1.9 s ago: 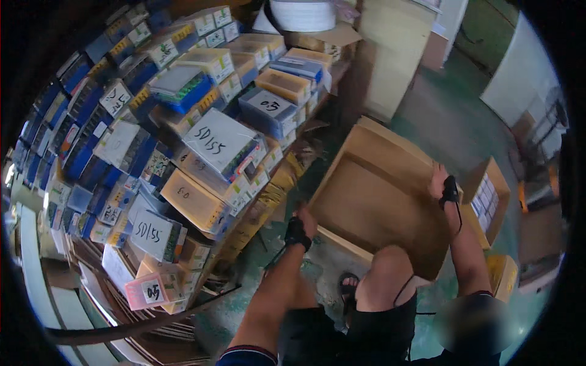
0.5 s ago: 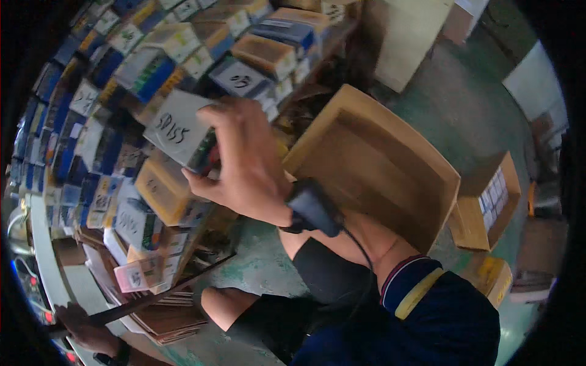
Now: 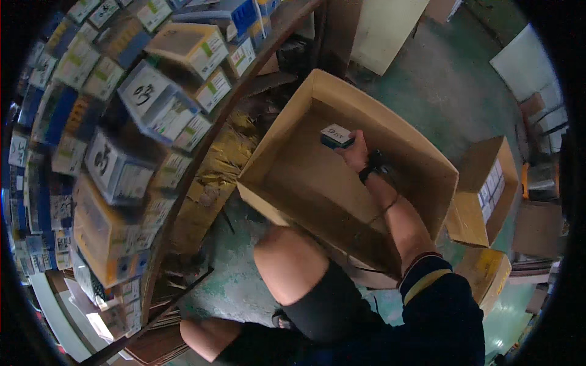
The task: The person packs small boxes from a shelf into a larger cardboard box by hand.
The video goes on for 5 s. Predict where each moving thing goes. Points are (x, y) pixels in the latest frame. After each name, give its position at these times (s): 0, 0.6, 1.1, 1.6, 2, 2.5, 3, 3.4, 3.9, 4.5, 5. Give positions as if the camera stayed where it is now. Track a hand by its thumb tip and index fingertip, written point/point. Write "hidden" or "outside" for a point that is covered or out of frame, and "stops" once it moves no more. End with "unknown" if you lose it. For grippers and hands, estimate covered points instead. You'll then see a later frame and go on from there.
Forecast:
small plastic box marked SD155: (337, 136) (324, 127) (317, 118) stops
small plastic box marked 1.0: (35, 198) (35, 198) (35, 198) (35, 198) hidden (322, 143) (297, 133) (306, 132) stops
small plastic box marked SD155: (89, 271) (89, 271) (89, 271) (89, 271) (89, 271) (89, 271) (89, 271) (89, 271) (84, 266) (65, 268) (299, 152)
right hand: (339, 148)/(351, 134) (321, 135)/(325, 134) (203, 197)/(194, 184) (61, 240)/(33, 207) unknown

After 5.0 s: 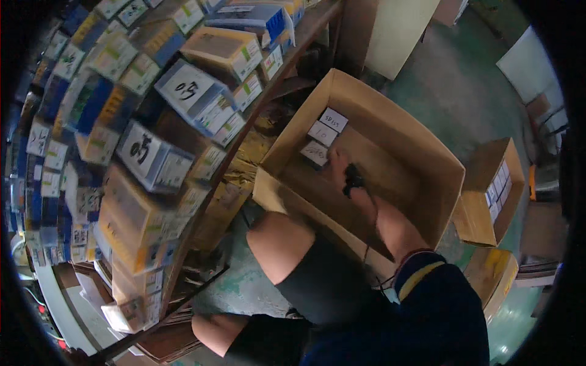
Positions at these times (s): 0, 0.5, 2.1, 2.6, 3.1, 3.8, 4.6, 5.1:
small plastic box with plain white top: (80, 194) (80, 194) (316, 176) (306, 172) (349, 171) (351, 169) stops
blue plastic box with bold 05 label: (151, 157) (151, 157) (151, 157) (151, 157) (151, 157) (144, 155) (319, 166) (300, 167)
right hand: (322, 160)/(329, 151) (298, 145)/(299, 141) (319, 191)/(325, 171) (317, 182)/(318, 165) (350, 174)/(361, 167) (186, 185)/(163, 134) (327, 180)/(335, 161) (307, 180)/(317, 165)

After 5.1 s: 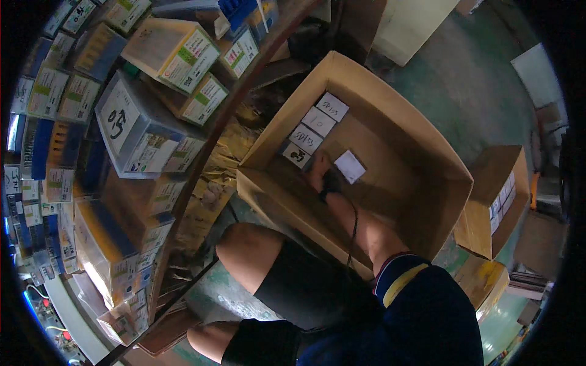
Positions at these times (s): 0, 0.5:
right hand: (303, 169)/(315, 154) (320, 170)/(323, 166)

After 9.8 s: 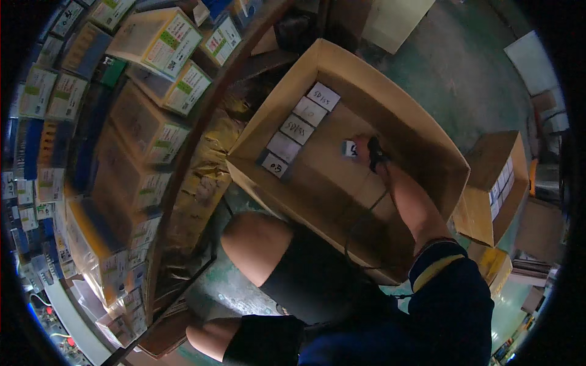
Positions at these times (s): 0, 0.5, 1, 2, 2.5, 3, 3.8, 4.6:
blue plastic box with bold 05 label: (351, 148) (292, 179) hidden hidden (299, 189) stops
blue and green plastic box: hidden hidden (27, 147) (31, 127) (363, 112) (324, 117) hidden hidden
right hand: (352, 155)/(351, 145) (314, 178)/(311, 171) (321, 131)/(325, 121) (44, 151)/(28, 112) (367, 135)/(381, 118) (352, 115)/(352, 114) unknown

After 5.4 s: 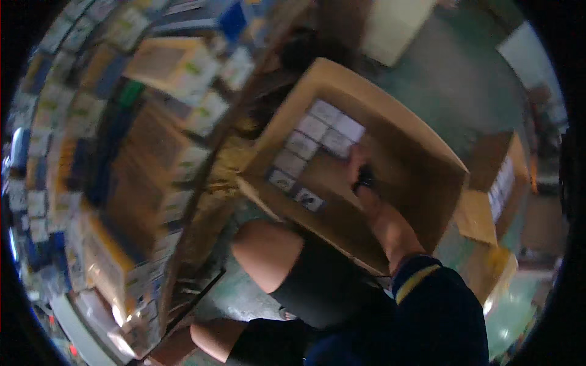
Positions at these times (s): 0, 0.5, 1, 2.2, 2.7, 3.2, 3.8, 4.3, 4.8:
small plastic box marked SD155: hidden hidden hidden hidden (285, 211) (339, 161) (352, 286) stops
right hand: (352, 166)/(355, 162) (324, 109)/(324, 102) (122, 312)/(104, 300) unknown

